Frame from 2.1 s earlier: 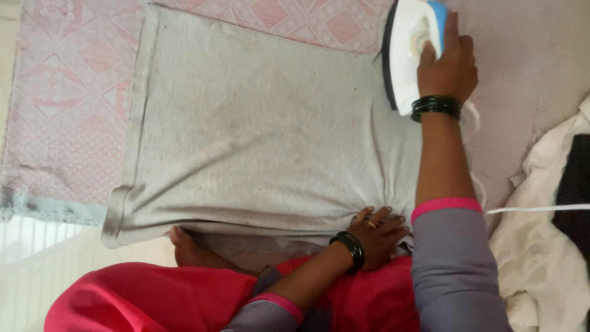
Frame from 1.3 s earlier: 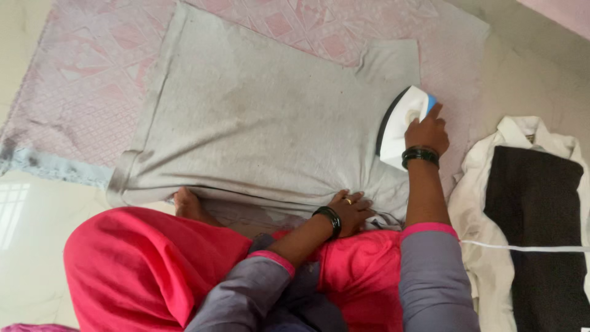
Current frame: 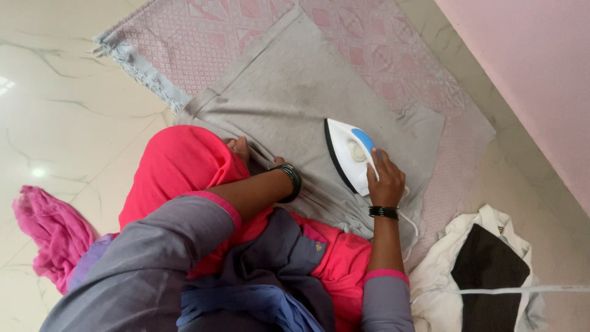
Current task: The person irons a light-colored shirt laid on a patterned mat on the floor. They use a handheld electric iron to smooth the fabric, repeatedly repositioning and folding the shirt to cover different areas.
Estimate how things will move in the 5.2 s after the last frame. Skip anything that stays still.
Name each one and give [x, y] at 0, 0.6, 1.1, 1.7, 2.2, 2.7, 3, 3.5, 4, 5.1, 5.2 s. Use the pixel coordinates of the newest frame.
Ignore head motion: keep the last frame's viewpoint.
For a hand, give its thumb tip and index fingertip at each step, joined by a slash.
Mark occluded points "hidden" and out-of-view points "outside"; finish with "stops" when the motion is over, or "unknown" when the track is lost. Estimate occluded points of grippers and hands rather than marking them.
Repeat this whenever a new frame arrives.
white and blue electric iron: [353, 155] [378, 108] [310, 82] [306, 25] [290, 103] [381, 113] [416, 107] [380, 98] [330, 33] [290, 106] [311, 113]
left hand: [285, 197]/[293, 186] [298, 198]/[306, 189] [309, 198]/[316, 189] [315, 199]/[322, 190] [321, 201]/[327, 192] [323, 203]/[328, 193] [325, 205]/[330, 195] [330, 205]/[333, 195] [330, 205]/[332, 195] [324, 208]/[324, 197] [323, 210]/[321, 199]
right hand: [368, 166]/[375, 149] [387, 121]/[401, 102] [328, 92]/[328, 70] [322, 36]/[324, 1] [311, 114]/[307, 89] [396, 127]/[404, 103] [428, 120]/[443, 98] [393, 109]/[403, 87] [344, 43]/[349, 11] [307, 121]/[305, 94] [328, 129]/[328, 103]

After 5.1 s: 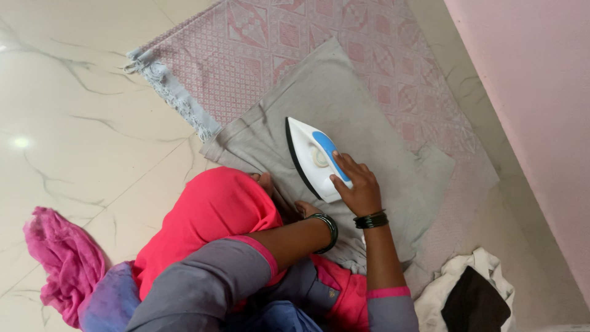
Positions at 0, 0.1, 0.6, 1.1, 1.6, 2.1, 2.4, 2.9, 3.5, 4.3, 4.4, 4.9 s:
white and blue electric iron: [316, 159] [335, 169] [406, 193] [389, 210] [381, 239] [391, 245] [401, 240] [389, 239] [409, 250] [410, 269] [411, 270] [396, 262]
left hand: [323, 257]/[321, 242] [321, 258]/[319, 243] [306, 256]/[301, 241] [303, 250]/[297, 234] [326, 171]/[316, 153] [259, 117]/[242, 109] [255, 125]/[238, 122] [264, 130]/[239, 119] [257, 127]/[228, 110] [247, 109]/[216, 91] [245, 107]/[214, 88] [242, 100]/[209, 82]
right hand: [331, 178]/[336, 152] [348, 188]/[354, 163] [412, 207]/[430, 192] [389, 221]/[411, 206] [370, 242]/[392, 223] [363, 259]/[388, 230] [362, 249]/[388, 229] [325, 248]/[346, 223] [370, 246]/[389, 234] [383, 266]/[400, 260] [387, 268]/[400, 261] [375, 258]/[395, 253]

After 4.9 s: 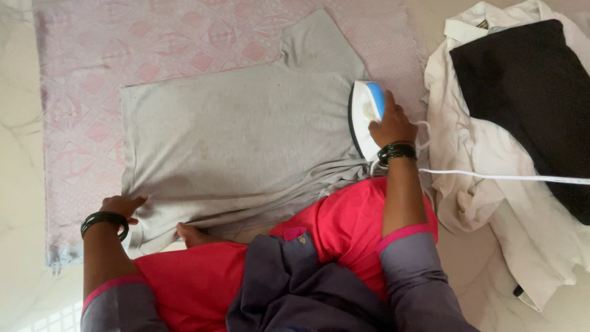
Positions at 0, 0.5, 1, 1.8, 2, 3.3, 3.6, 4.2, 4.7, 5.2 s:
white and blue electric iron: [368, 117] [459, 44] [449, 60] [426, 56] [425, 56] [421, 111] stops
light grey polo shirt: [249, 143] [249, 143] [249, 143] [249, 143] [249, 143] [249, 143] [249, 143] [265, 147] [262, 145] [255, 142]
left hand: [145, 196]/[131, 210] [143, 195]/[129, 205] [140, 190]/[126, 199] [138, 191]/[130, 197] [139, 192]/[132, 198] [175, 189]/[163, 179] [197, 193]/[187, 183] [233, 224]/[231, 210] [229, 206]/[227, 195] [213, 198]/[203, 182]
right hand: [373, 126]/[390, 91] [440, 84]/[481, 79] [427, 96]/[450, 91] [405, 87]/[437, 78] [407, 90]/[436, 81] [397, 147]/[402, 145] [401, 153]/[408, 147] [374, 162]/[385, 155] [364, 151]/[364, 143] [354, 151]/[356, 143]

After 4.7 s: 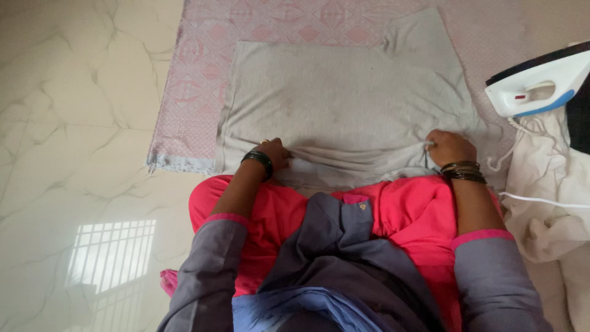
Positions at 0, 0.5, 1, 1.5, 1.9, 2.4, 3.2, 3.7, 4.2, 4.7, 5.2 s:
light grey polo shirt: [346, 101] [341, 97] [347, 99] [350, 102] [352, 101] [354, 108] [369, 109] [337, 131] [312, 99] [307, 98] [299, 96]
left hand: [289, 164]/[289, 155] [277, 152]/[272, 136] [265, 129]/[262, 121] [272, 145]/[263, 133] [253, 123]/[252, 121] [244, 121]/[236, 115] [216, 104]/[209, 99] [209, 100]/[184, 87] [183, 75]/[131, 74] [227, 128]/[200, 116] [206, 124]/[199, 130]
right hand: [430, 144]/[432, 137] [421, 141]/[424, 135] [422, 147]/[425, 145] [417, 165]/[421, 154] [432, 163]/[437, 152] [455, 138]/[468, 127] [457, 130]/[491, 117] [466, 136]/[517, 126] [437, 75]/[494, 37] [392, 131]/[408, 104] [388, 141]/[400, 140]

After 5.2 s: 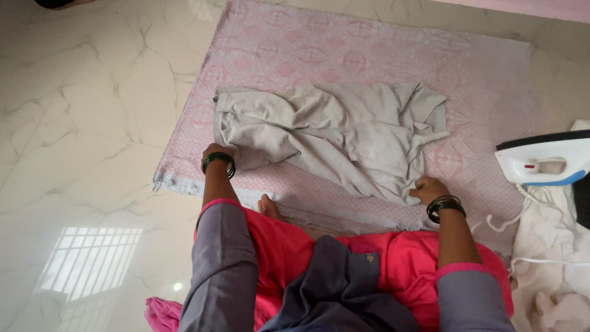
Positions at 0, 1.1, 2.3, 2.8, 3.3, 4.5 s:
light grey polo shirt: [327, 136] [346, 89] [330, 110] [336, 115] [334, 118] [328, 130]
left hand: [229, 149]/[220, 153] [171, 46]/[180, 46] [237, 159]/[222, 165] [237, 162]/[223, 164] [240, 169]/[229, 171] [221, 165]/[207, 163]
right hand: [406, 189]/[416, 189] [527, 65]/[531, 65] [419, 215]/[436, 200] [441, 194]/[444, 182] [434, 211]/[443, 214] [446, 200]/[450, 199]

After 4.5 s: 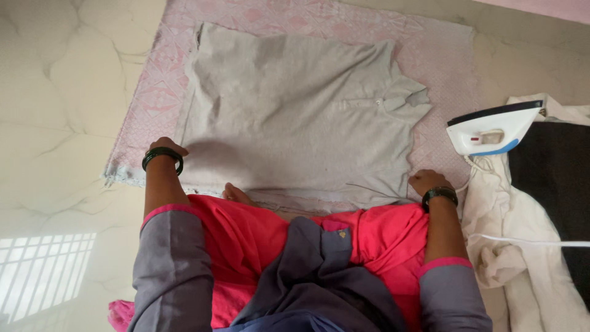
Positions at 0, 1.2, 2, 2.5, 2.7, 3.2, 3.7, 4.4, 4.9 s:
white and blue electric iron: [492, 130] [492, 130] [420, 112] [370, 100] [369, 99] [348, 105] [295, 142] [359, 132] [292, 153]
light grey polo shirt: [300, 115] [314, 119] [314, 119] [308, 100] [306, 98] [301, 101] [301, 101] [296, 108] [295, 109]
left hand: [187, 153]/[171, 151] [208, 159]/[191, 169] [200, 136]/[182, 130] [197, 106]/[182, 109] [190, 102]/[180, 102] [201, 107]/[180, 117] [191, 153]/[175, 154] [186, 160]/[174, 170] [182, 158]/[174, 170]
right hand: [410, 181]/[414, 180] [479, 161]/[525, 170] unknown

